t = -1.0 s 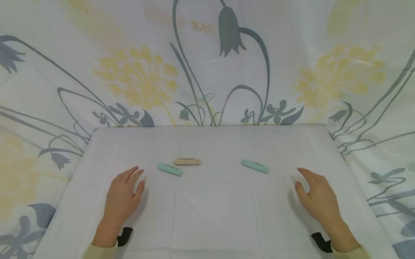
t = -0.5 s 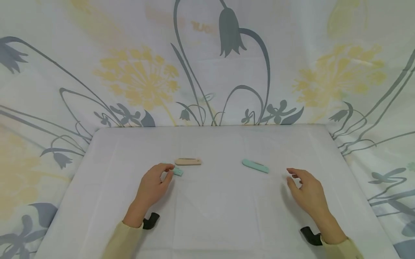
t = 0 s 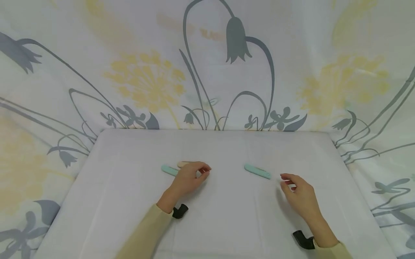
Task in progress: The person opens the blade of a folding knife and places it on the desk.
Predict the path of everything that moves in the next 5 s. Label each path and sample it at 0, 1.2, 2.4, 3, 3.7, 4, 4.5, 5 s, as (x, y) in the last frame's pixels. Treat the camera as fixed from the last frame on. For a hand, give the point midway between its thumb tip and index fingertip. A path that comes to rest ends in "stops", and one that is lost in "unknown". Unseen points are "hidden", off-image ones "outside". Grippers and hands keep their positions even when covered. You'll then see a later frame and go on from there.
mint green folding knife: (257, 171) (257, 170) (256, 172) (251, 177) (232, 187) (225, 189) stops
left hand: (211, 170) (247, 164) (248, 168) (242, 173) (225, 186) (218, 190) stops
right hand: (283, 178) (270, 175) (268, 176) (264, 179) (244, 188) (236, 189) (224, 192) (223, 192)

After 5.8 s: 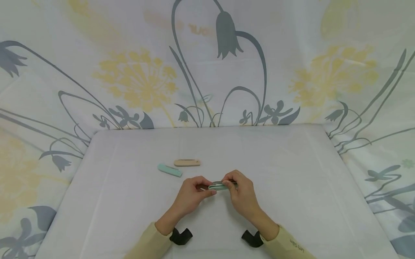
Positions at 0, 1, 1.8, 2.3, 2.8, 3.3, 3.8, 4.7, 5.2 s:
mint green folding knife: (221, 186) (220, 186) (218, 187) (213, 183) (213, 182) (216, 182) (218, 181) (214, 184) (212, 186)
left hand: (217, 188) (216, 188) (213, 185) (207, 181) (206, 182) (208, 184) (209, 184) (204, 182) (202, 183)
right hand: (224, 182) (215, 183) (219, 181) (232, 173) (241, 171) (248, 168) (251, 166) (247, 181) (242, 183)

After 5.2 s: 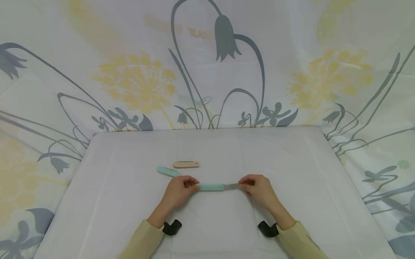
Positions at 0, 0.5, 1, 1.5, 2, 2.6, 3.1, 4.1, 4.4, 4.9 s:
left hand: (201, 185) (200, 183) (201, 182) (189, 173) (177, 161) (177, 160) (179, 161) (179, 161) (180, 162) (185, 165)
right hand: (241, 184) (241, 184) (241, 182) (240, 175) (225, 165) (207, 161) (200, 162) (199, 163) (201, 163) (205, 161)

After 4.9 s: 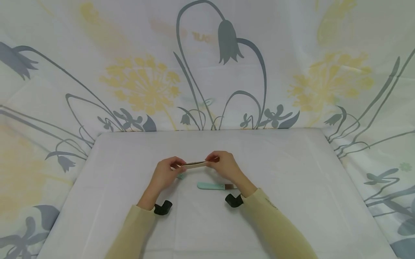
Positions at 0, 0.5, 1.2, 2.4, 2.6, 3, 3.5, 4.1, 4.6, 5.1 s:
peach folding knife: (195, 165) (204, 168) (216, 181) (221, 186) (220, 186) (220, 187) (218, 186) (218, 185) (215, 183) (214, 179)
left hand: (188, 166) (197, 169) (207, 182) (216, 188) (216, 187) (214, 187) (210, 186) (210, 185) (206, 182) (204, 181)
right hand: (207, 162) (218, 167) (230, 180) (217, 187) (217, 187) (221, 181) (231, 173) (228, 171) (236, 168) (243, 164)

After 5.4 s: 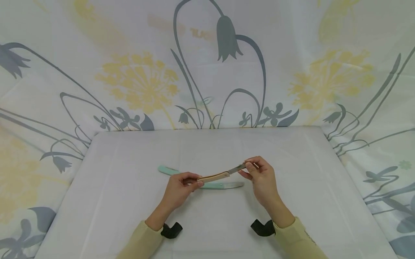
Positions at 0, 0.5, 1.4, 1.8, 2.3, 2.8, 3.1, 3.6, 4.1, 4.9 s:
left hand: (203, 181) (204, 181) (199, 173) (201, 176) (201, 175) (188, 170) (175, 165) (162, 164) stops
right hand: (245, 162) (247, 161) (242, 172) (242, 176) (242, 175) (237, 171) (224, 171) (197, 172) (185, 174) (182, 175)

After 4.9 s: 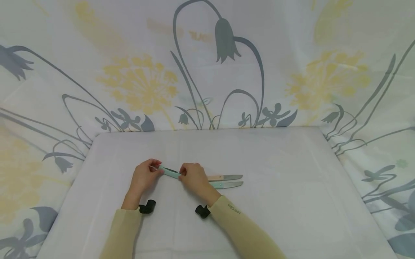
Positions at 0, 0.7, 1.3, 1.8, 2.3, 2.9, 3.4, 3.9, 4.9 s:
mint green folding knife: (171, 173) (174, 171) (187, 173) (197, 174) (211, 178) (216, 180) stops
left hand: (164, 166) (168, 169) (181, 173) (193, 176) (206, 181) (212, 183) stops
right hand: (182, 175) (188, 169) (200, 171) (214, 176) (220, 179) (217, 183) (218, 181) (220, 179) (218, 174)

